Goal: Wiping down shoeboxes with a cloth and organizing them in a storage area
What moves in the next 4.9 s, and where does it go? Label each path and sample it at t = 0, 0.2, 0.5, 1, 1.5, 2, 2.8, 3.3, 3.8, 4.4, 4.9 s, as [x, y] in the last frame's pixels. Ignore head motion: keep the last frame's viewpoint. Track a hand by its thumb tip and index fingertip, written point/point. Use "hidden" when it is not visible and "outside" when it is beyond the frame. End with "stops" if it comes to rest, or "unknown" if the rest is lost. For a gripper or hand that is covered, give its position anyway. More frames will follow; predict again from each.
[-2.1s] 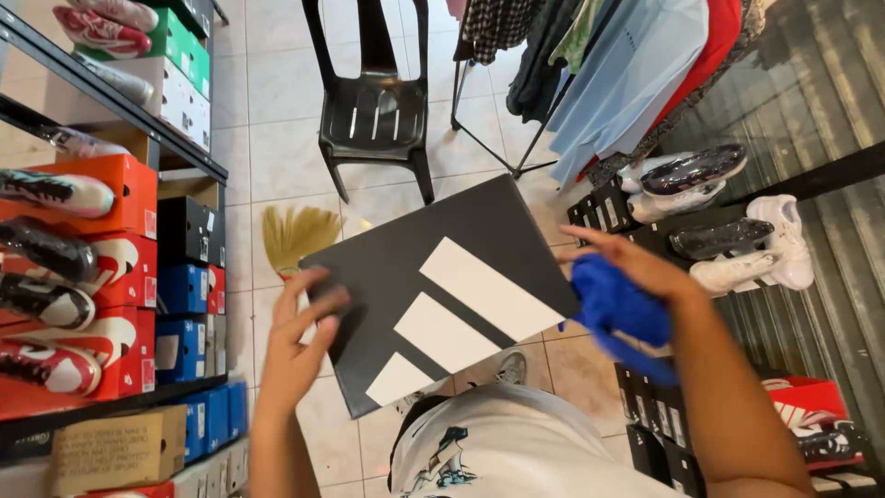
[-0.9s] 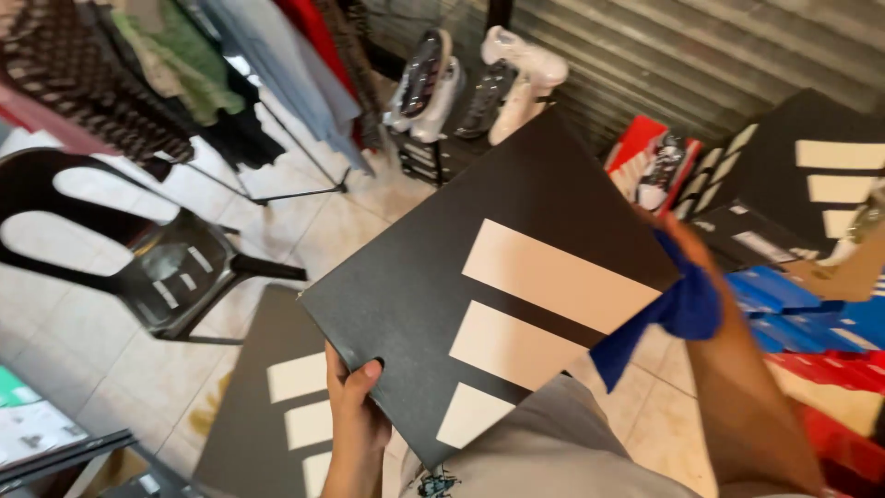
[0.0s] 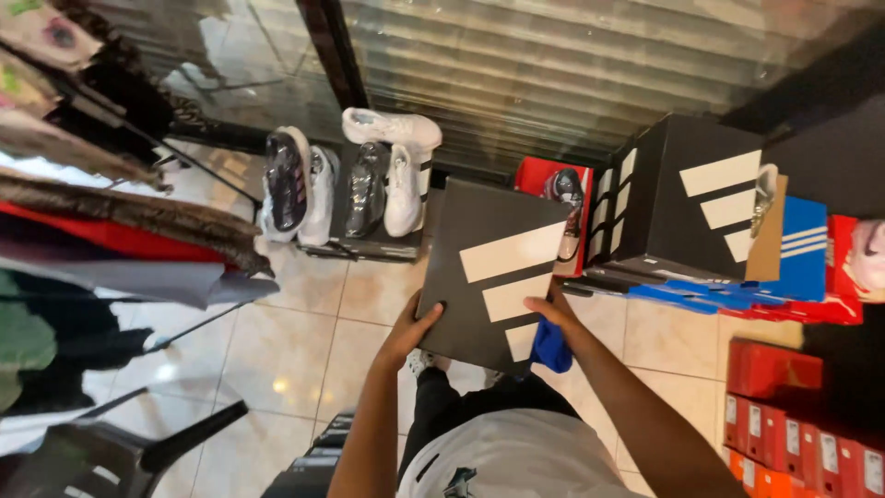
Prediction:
black Adidas shoebox: [491, 274] [479, 258] [465, 243] [462, 245] [462, 247] [458, 259] [447, 249] [448, 252] [455, 234] [465, 232] [465, 232]
blue cloth: [550, 346] [534, 325] [523, 295] [497, 289] [480, 288] [475, 301] [462, 286] [443, 296] [446, 279] [445, 283] [493, 235]
left hand: [447, 297]/[426, 283] [442, 273]/[425, 257] [437, 263]/[423, 255] [431, 271]/[420, 267] [431, 277]/[424, 272] [432, 277]/[421, 282] [423, 269]/[414, 268] [422, 276]/[410, 287] [432, 260]/[419, 264] [432, 281]/[427, 286] [473, 208]/[477, 222]
right hand: [518, 303]/[534, 270] [508, 285]/[522, 263] [497, 256]/[508, 245] [478, 246]/[494, 253] [476, 268]/[492, 261] [470, 284]/[483, 278] [460, 274]/[472, 260] [461, 276]/[462, 286] [465, 259]/[460, 268] [456, 266]/[460, 267] [508, 212]/[501, 203]

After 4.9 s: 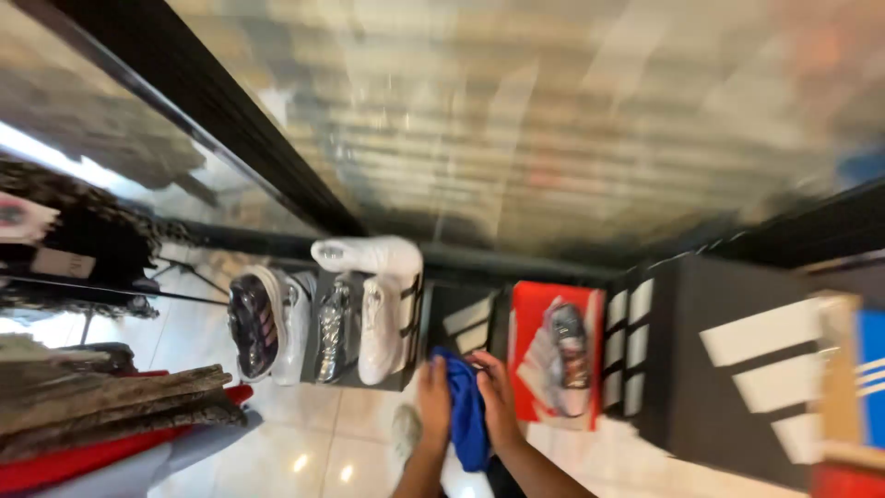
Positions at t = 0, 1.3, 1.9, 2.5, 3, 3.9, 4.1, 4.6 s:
blue cloth: [465, 408] outside outside outside outside outside outside outside
left hand: [441, 367]/[449, 380] outside outside outside outside outside outside outside
right hand: [481, 383]/[474, 364] outside outside outside outside outside outside outside

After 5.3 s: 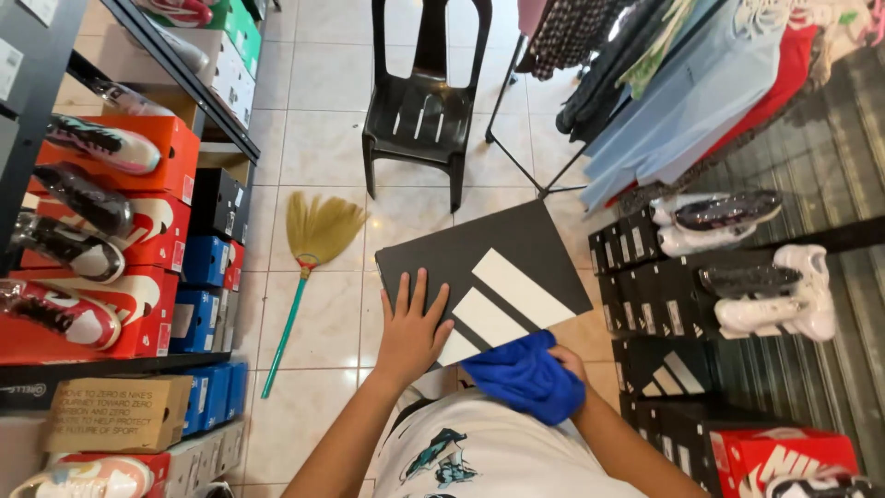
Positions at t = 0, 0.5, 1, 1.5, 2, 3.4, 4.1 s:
black Adidas shoebox: [483, 284] [500, 282] [473, 245] [465, 243] [478, 254] [480, 291] [738, 331]
blue cloth: [526, 375] [545, 310] [514, 172] [533, 173] [450, 260] [612, 336] [661, 478]
left hand: [453, 321]/[448, 286] [434, 362]/[426, 285] [375, 182]/[371, 176] [353, 172]/[355, 174] [373, 221]/[365, 206] [398, 315]/[386, 283] [665, 348]/[655, 303]
right hand: [535, 390]/[520, 381] [566, 295]/[559, 273] [461, 183]/[477, 170] [487, 187]/[498, 170] [480, 286]/[475, 280] [587, 292]/[567, 280] [725, 471]/[715, 426]

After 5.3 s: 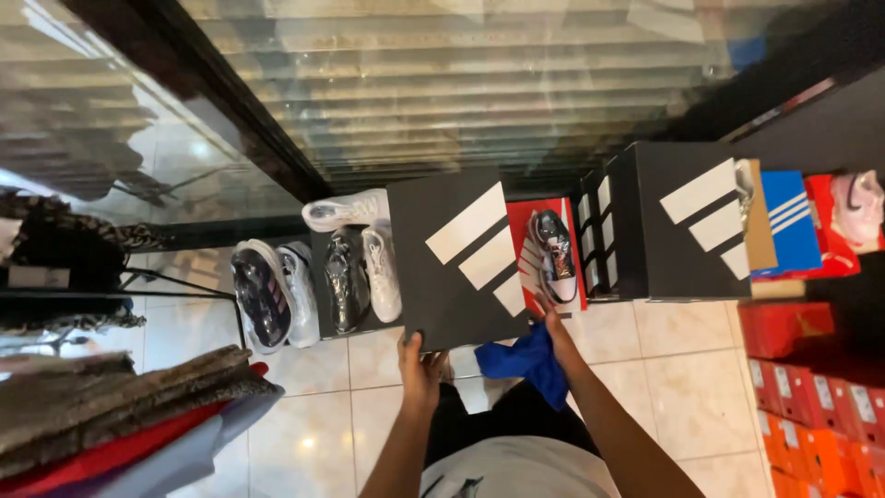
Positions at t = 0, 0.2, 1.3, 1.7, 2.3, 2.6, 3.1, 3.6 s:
black Adidas shoebox: [458, 259] [465, 256] [453, 270] [449, 268] [449, 269] [449, 266] [446, 261] [442, 242]
blue cloth: [528, 364] [500, 365] [463, 341] [459, 345] [451, 347] [454, 345] [449, 326] [454, 257]
left hand: [415, 339]/[414, 325] [427, 317]/[416, 311] [426, 327]/[420, 325] [426, 312]/[421, 320] [422, 299]/[422, 306] [422, 305]/[419, 305] [430, 306]/[416, 314] [449, 253]/[446, 252]
right hand: [552, 313]/[534, 293] [512, 322]/[524, 312] [476, 305]/[456, 324] [461, 320]/[456, 328] [466, 325]/[459, 327] [465, 325]/[461, 322] [457, 303]/[458, 309] [452, 254]/[454, 253]

